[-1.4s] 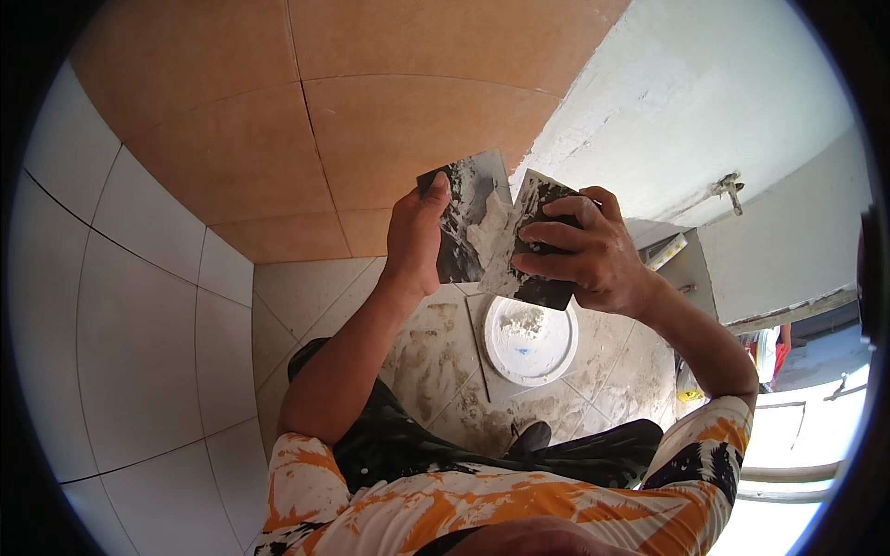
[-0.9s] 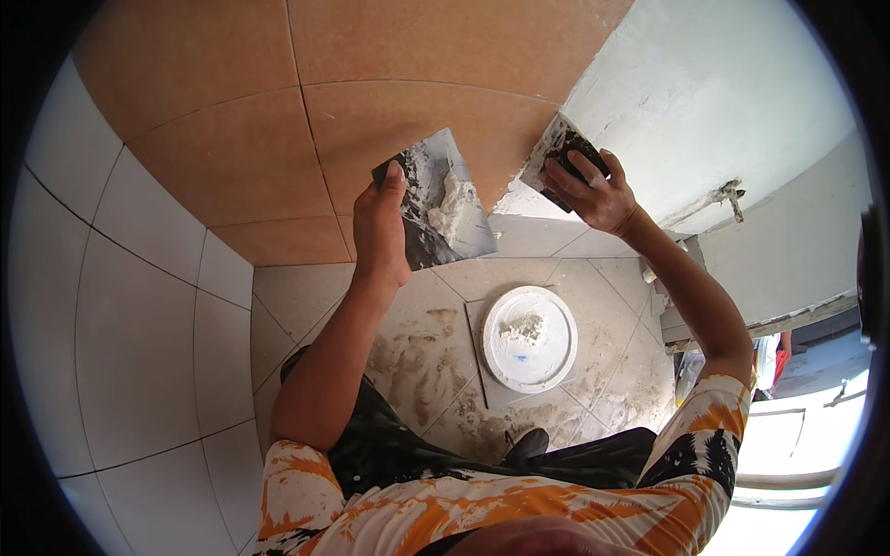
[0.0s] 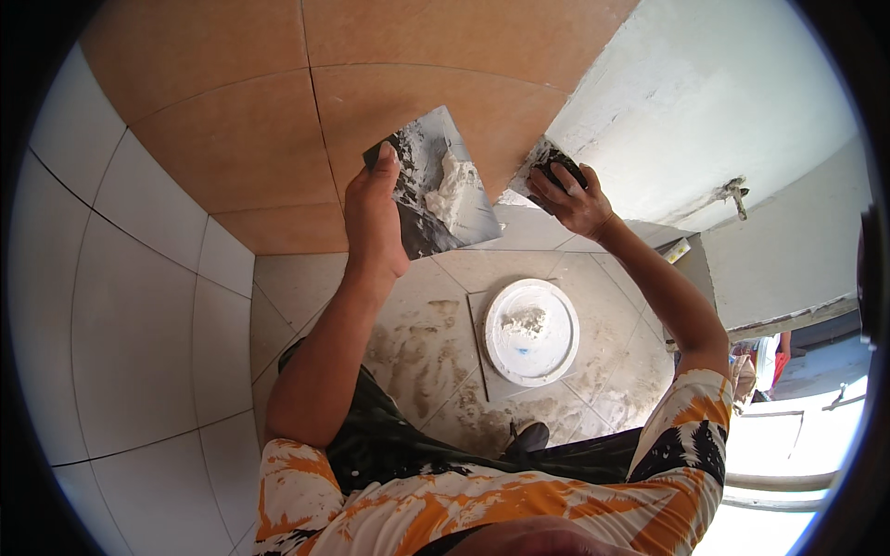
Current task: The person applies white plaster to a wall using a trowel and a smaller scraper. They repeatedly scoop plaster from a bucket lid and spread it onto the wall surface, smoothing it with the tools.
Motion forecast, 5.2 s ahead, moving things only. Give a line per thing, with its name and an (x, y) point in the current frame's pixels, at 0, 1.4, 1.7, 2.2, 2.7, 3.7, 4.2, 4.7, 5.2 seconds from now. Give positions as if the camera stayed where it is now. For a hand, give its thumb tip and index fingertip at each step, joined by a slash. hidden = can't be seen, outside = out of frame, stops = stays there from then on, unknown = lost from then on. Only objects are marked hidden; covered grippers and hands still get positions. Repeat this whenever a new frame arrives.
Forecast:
large metal plaster scraper: (434, 183) (427, 187) (421, 188) (472, 219) (506, 229) (474, 246) (287, 324) (286, 372) (303, 401)
small metal plaster scraper: (545, 172) (531, 188) (559, 199) (568, 240) (549, 281) (569, 270) (571, 255) (553, 218) (529, 180)
left hand: (382, 143)/(408, 147) (371, 144)/(400, 148) (369, 148)/(396, 150) (440, 179)/(471, 180) (489, 257)/(503, 229) (452, 188)/(465, 196) (214, 297)/(254, 275) (194, 373)/(229, 341) (186, 395)/(228, 353)
right hand: (547, 199)/(534, 186) (538, 212)/(526, 198) (561, 221)/(549, 206) (590, 256)/(573, 230) (573, 270)/(560, 264) (583, 287)/(558, 272) (596, 254)/(571, 243) (557, 240)/(539, 226) (541, 209)/(527, 191)

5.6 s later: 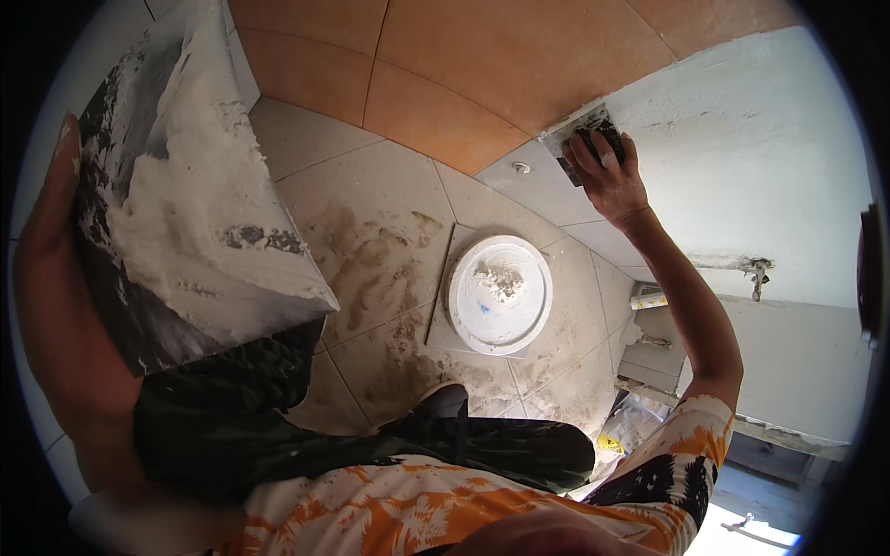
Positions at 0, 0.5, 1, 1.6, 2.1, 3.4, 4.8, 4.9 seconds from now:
large metal plaster scraper: (201, 201) (198, 193) (181, 208) (176, 218) (173, 222) (441, 150) (497, 43) (489, 38)
small metal plaster scraper: (583, 142) (592, 142) (576, 142) (580, 150) (579, 147) (521, 201) (570, 195) (560, 187)
right hand: (582, 176)/(574, 151) (583, 174)/(580, 152) (571, 172)/(565, 148) (574, 180)/(570, 155) (574, 172)/(570, 149) (515, 246)/(511, 196) (578, 200)/(575, 196) (569, 188)/(566, 187)

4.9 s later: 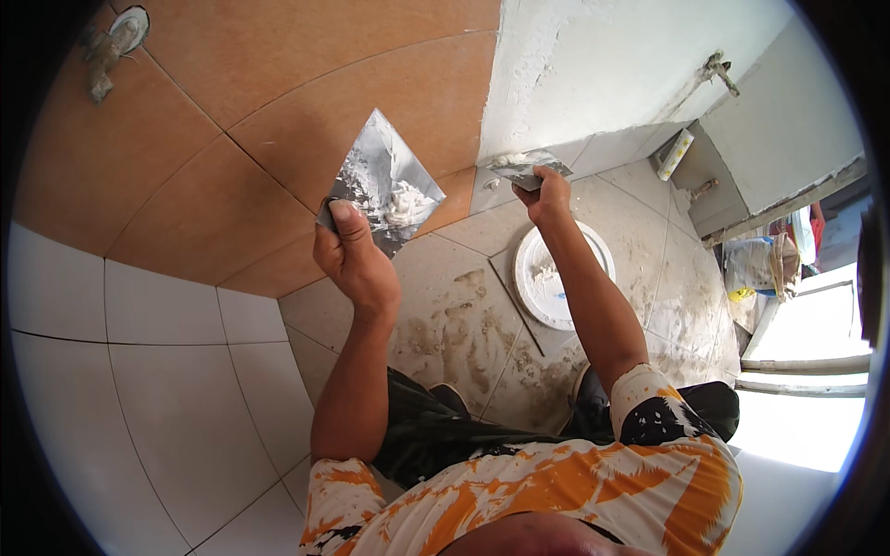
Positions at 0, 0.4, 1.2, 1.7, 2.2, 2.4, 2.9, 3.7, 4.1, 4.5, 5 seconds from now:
large metal plaster scraper: (380, 185) (381, 185) (370, 191) (376, 193) (411, 205) (440, 201) (432, 187) (422, 202) (440, 208) (428, 203) (460, 199)
small metal plaster scraper: (528, 170) (523, 148) (592, 39) (552, 162) outside (609, 58) (516, 230) (572, 187) (561, 113) (654, 5) (590, 138)
left hand: (337, 205)/(361, 208) (331, 204)/(355, 196) (323, 215)/(348, 203) (306, 198)/(337, 174) (346, 189)/(381, 170) (385, 187)/(409, 169) (424, 233)/(429, 183) (369, 186)/(390, 166) (385, 186)/(409, 172) (371, 187)/(393, 164) (432, 221)/(436, 187)
right hand: (535, 165)/(532, 165) (539, 134)/(536, 135) (596, 19)/(591, 26) (562, 149)/(558, 149) outside (608, 93)/(588, 46) (545, 216)/(527, 215) (587, 180)/(571, 181) (577, 102)/(568, 104) (671, 17)/(648, 15) (618, 140)/(596, 135)

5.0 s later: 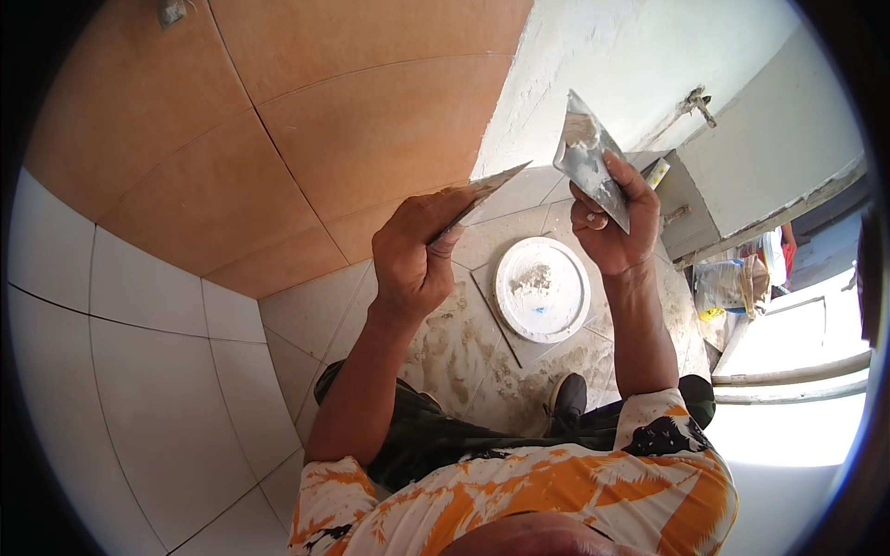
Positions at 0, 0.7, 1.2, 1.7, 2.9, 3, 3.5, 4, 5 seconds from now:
large metal plaster scraper: (480, 197) (405, 185) (388, 189) (396, 192) (426, 206) (429, 205) (426, 208) (438, 207) (415, 223)
small metal plaster scraper: (590, 156) (544, 115) (615, 82) (577, 71) outside outside (523, 157) outside (556, 68)
left hand: (454, 215)/(457, 185) (384, 195)/(400, 210) (358, 198)/(380, 199) (355, 192)/(373, 178) (363, 188)/(384, 169) (358, 188)/(379, 169) (375, 184)/(396, 165) (389, 182)/(412, 164) (380, 196)/(403, 185)
right hand: (613, 159)/(594, 154) (569, 107)/(561, 106) (625, 83)/(610, 78) (599, 59)/(584, 61) outside outside (540, 154)/(531, 151) outside (555, 89)/(538, 56)

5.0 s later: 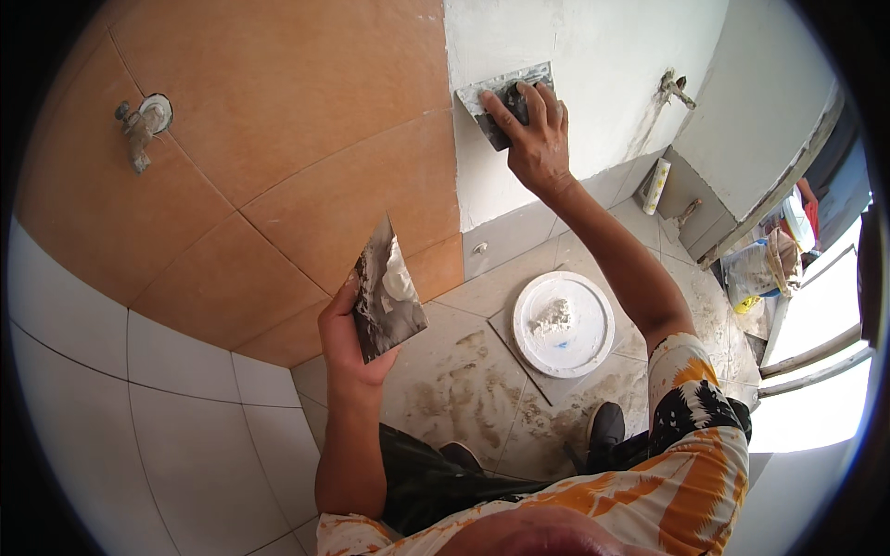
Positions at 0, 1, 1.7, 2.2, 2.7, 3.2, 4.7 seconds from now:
large metal plaster scraper: (388, 292) (395, 307) (406, 303) (425, 301) (437, 301) (432, 304) (420, 301)
small metal plaster scraper: (505, 104) (502, 190) (506, 139) (489, 129) (496, 127) (543, 86) (507, 159)
left hand: (353, 272)/(371, 259) (354, 284)/(377, 268) (366, 282)/(389, 267) (382, 278)/(406, 262) (391, 279)/(414, 264) (384, 280)/(406, 261) (371, 280)/(395, 262)
right hand: (512, 125)/(481, 98) (507, 207)/(486, 190) (517, 157)/(482, 152) (507, 156)/(479, 155) (515, 151)/(487, 153) (552, 100)/(523, 101) (523, 176)/(492, 169)

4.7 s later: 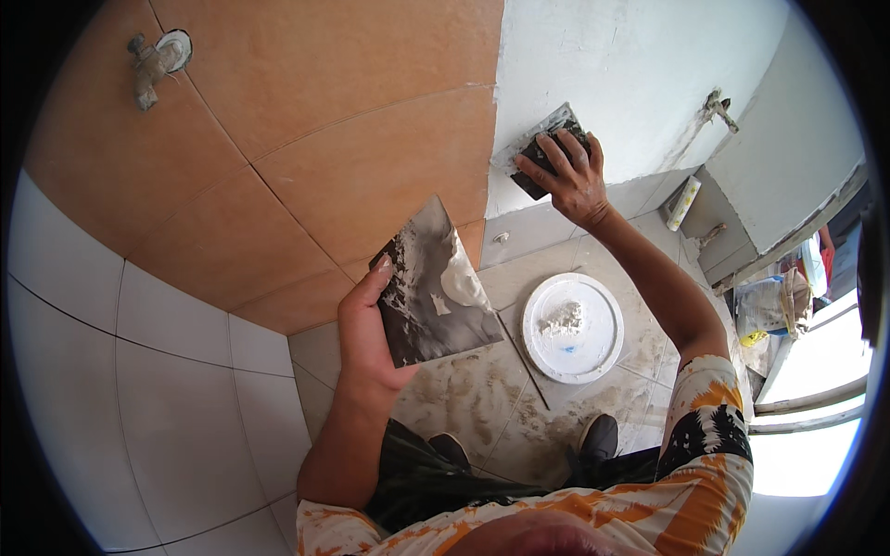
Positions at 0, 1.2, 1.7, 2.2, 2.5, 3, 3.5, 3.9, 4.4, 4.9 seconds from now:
large metal plaster scraper: (434, 288) (414, 280) (367, 269) (406, 267) (396, 272) (410, 267) (436, 266) (426, 273) stops
small metal plaster scraper: (540, 150) (536, 270) (538, 265) (544, 198) (580, 125) (532, 187) (566, 193) (606, 202) (592, 113) (582, 104)
left hand: (384, 258)/(411, 242) (382, 258)/(412, 245) (328, 250)/(353, 231) (350, 245)/(383, 228) (340, 251)/(377, 233) (350, 244)/(391, 223) (382, 248)/(414, 222) (384, 247)/(412, 234) (384, 245)/(413, 225) (377, 246)/(406, 228)
right hand: (553, 170)/(523, 159) (554, 247)/(489, 177) (556, 274)/(542, 259) (563, 189)/(558, 188) (602, 122)/(591, 125) (553, 171)/(547, 171) outside (622, 208)/(611, 192) (600, 107)/(597, 106) (591, 96)/(587, 99)

